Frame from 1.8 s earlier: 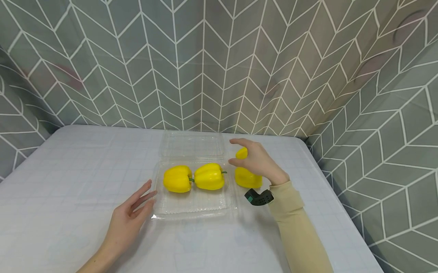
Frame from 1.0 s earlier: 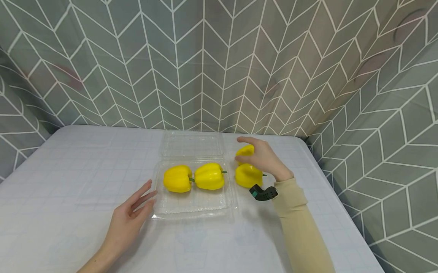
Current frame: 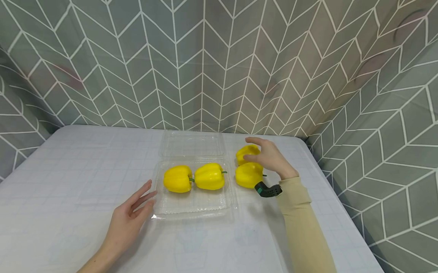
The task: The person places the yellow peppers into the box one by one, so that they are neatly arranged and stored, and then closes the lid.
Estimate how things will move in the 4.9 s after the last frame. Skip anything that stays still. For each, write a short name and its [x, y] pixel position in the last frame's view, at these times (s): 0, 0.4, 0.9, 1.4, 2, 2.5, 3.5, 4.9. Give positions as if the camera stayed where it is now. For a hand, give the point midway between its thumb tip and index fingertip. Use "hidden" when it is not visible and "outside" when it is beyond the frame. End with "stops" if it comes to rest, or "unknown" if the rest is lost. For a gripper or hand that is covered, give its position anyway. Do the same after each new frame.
right hand: [244, 149] [249, 149] [251, 149] [251, 150] [251, 150] [251, 150] [252, 150] [252, 145]

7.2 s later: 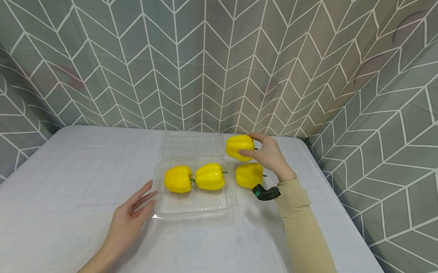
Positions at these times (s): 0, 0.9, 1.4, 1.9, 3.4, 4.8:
yellow bell pepper: [240, 148] [234, 149] [228, 152] [221, 156] [205, 165] [185, 184]
right hand: [243, 142] [237, 145] [230, 148] [223, 152] [206, 162] [186, 183]

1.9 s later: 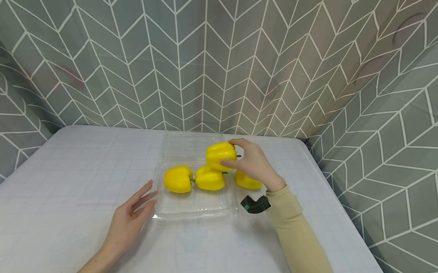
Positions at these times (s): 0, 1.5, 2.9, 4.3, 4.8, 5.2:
yellow bell pepper: [221, 156] [205, 165] [185, 184] [178, 197] stops
right hand: [223, 152] [206, 162] [187, 183] [176, 196] [181, 195] [180, 197]

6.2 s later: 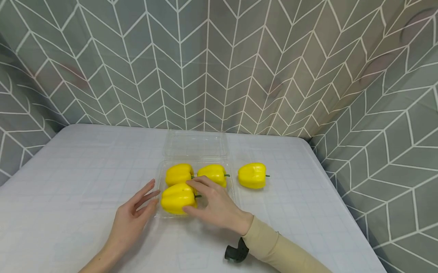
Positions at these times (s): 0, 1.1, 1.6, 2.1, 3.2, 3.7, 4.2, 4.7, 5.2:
right hand: [182, 197] [185, 196] [196, 197] [212, 190] [244, 172] [250, 170] [252, 171] stops

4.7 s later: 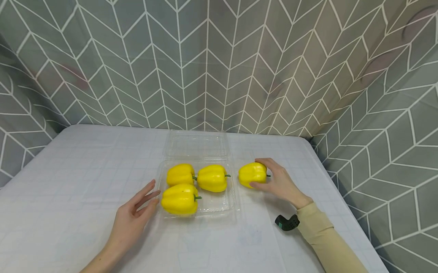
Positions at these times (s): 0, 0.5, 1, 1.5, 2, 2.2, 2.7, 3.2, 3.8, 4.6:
yellow bell pepper: [253, 175] [253, 175] [253, 175] [252, 173] [251, 170] [252, 169] [247, 170] [236, 178] [224, 189] [216, 194]
right hand: [252, 174] [253, 174] [253, 174] [253, 172] [252, 168] [253, 167] [248, 168] [236, 177] [223, 189] [214, 195]

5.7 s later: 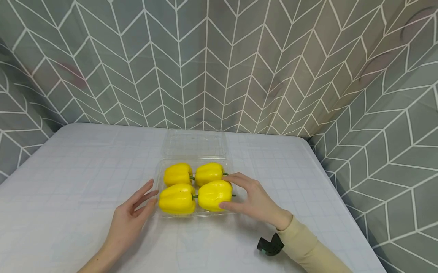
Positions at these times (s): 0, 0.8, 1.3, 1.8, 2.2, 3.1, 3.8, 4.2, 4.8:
right hand: [218, 194] [218, 194] [219, 195] [219, 195] [220, 194] [232, 175] [230, 162] stops

